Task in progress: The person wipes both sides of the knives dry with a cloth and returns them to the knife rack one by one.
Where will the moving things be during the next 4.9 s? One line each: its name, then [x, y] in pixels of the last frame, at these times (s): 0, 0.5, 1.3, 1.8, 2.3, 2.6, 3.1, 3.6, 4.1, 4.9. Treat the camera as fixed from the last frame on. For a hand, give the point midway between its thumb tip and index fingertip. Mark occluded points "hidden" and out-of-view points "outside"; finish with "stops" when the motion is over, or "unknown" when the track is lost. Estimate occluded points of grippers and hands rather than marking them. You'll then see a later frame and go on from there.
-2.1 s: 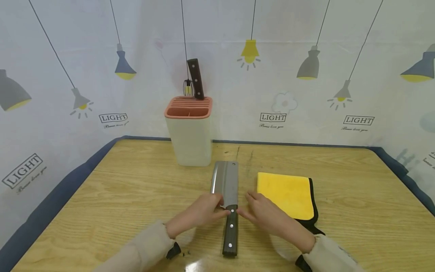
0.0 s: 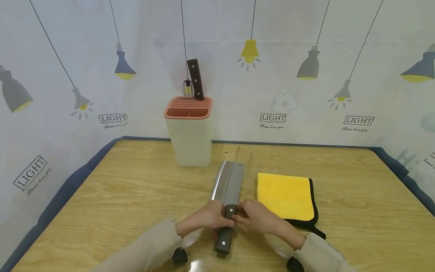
steel cleaver with dark handle: [228, 196] [229, 193] [231, 193] [232, 186] [237, 178] [242, 180] [243, 182] [242, 182] [239, 179] [232, 178]
left hand: [229, 219] [238, 215] [242, 212] [242, 208] [241, 205] [246, 202] [251, 199] [251, 200] [246, 197] [238, 195]
right hand: [235, 213] [234, 207] [234, 204] [235, 198] [239, 182] [243, 181] [244, 181] [243, 181] [248, 182] [274, 202]

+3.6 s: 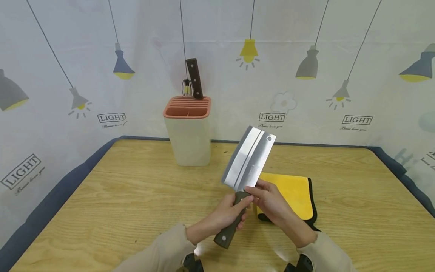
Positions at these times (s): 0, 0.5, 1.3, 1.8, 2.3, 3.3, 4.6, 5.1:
steel cleaver with dark handle: [241, 181] [238, 179] [231, 177] [230, 177] [231, 177] [227, 181] [227, 184] [232, 186]
yellow cloth with black trim: [287, 196] [287, 196] [284, 196] [284, 191] [281, 183] [259, 182] [261, 180] [273, 169]
left hand: [251, 199] [245, 197] [238, 194] [237, 195] [238, 195] [237, 200] [236, 207] [234, 210]
right hand: [242, 181] [248, 182] [273, 202] [278, 191] [281, 181] [246, 177] [247, 180] [260, 167]

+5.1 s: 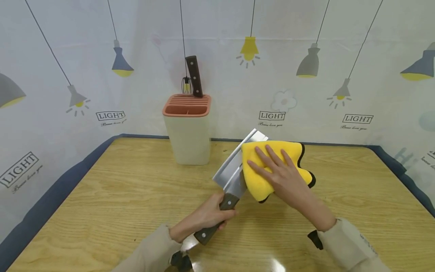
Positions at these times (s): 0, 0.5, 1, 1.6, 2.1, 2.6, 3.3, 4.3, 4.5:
yellow cloth with black trim: [273, 168] [288, 161] [291, 163] [277, 175] [262, 185] [262, 184] [285, 170] [293, 166] [286, 168]
right hand: [260, 166] [273, 159] [275, 160] [261, 172] [247, 187] [249, 186] [269, 168] [273, 163] [269, 166]

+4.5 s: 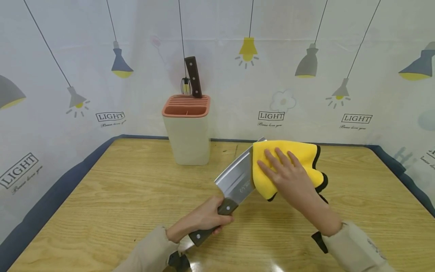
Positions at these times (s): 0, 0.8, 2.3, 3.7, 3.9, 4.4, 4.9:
yellow cloth with black trim: [285, 168] [261, 179] [277, 168] [292, 161] [290, 162] [276, 170] [259, 179]
right hand: [268, 166] [245, 183] [261, 167] [273, 157] [270, 157] [258, 169] [242, 180]

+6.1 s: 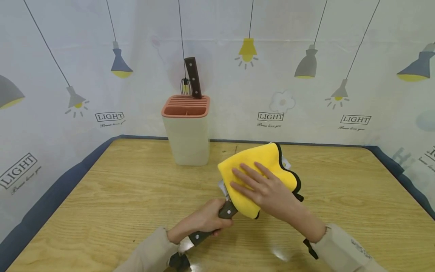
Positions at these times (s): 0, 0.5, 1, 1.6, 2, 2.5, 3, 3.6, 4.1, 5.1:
steel cleaver with dark handle: [228, 201] [236, 194] [236, 195] [236, 196] [237, 196] [236, 197] [233, 197] [228, 207] [227, 192] [235, 191]
yellow cloth with black trim: [258, 178] [273, 168] [284, 163] [292, 162] [293, 165] [278, 174] [266, 181] [256, 184] [259, 180] [285, 163]
right hand: [240, 182] [257, 167] [269, 162] [275, 159] [273, 162] [261, 171] [250, 182] [242, 191] [245, 184] [270, 163]

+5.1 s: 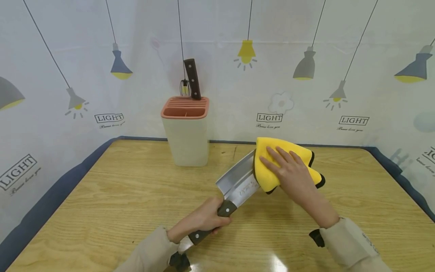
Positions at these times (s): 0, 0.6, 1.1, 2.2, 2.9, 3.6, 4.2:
steel cleaver with dark handle: [234, 192] [233, 192] [233, 190] [225, 200] [231, 189] stops
yellow cloth with black trim: [284, 164] [291, 165] [283, 169] [254, 183] [265, 176] [283, 166] [290, 165]
right hand: [268, 164] [272, 162] [264, 167] [241, 190] [251, 179] [267, 166] [273, 166]

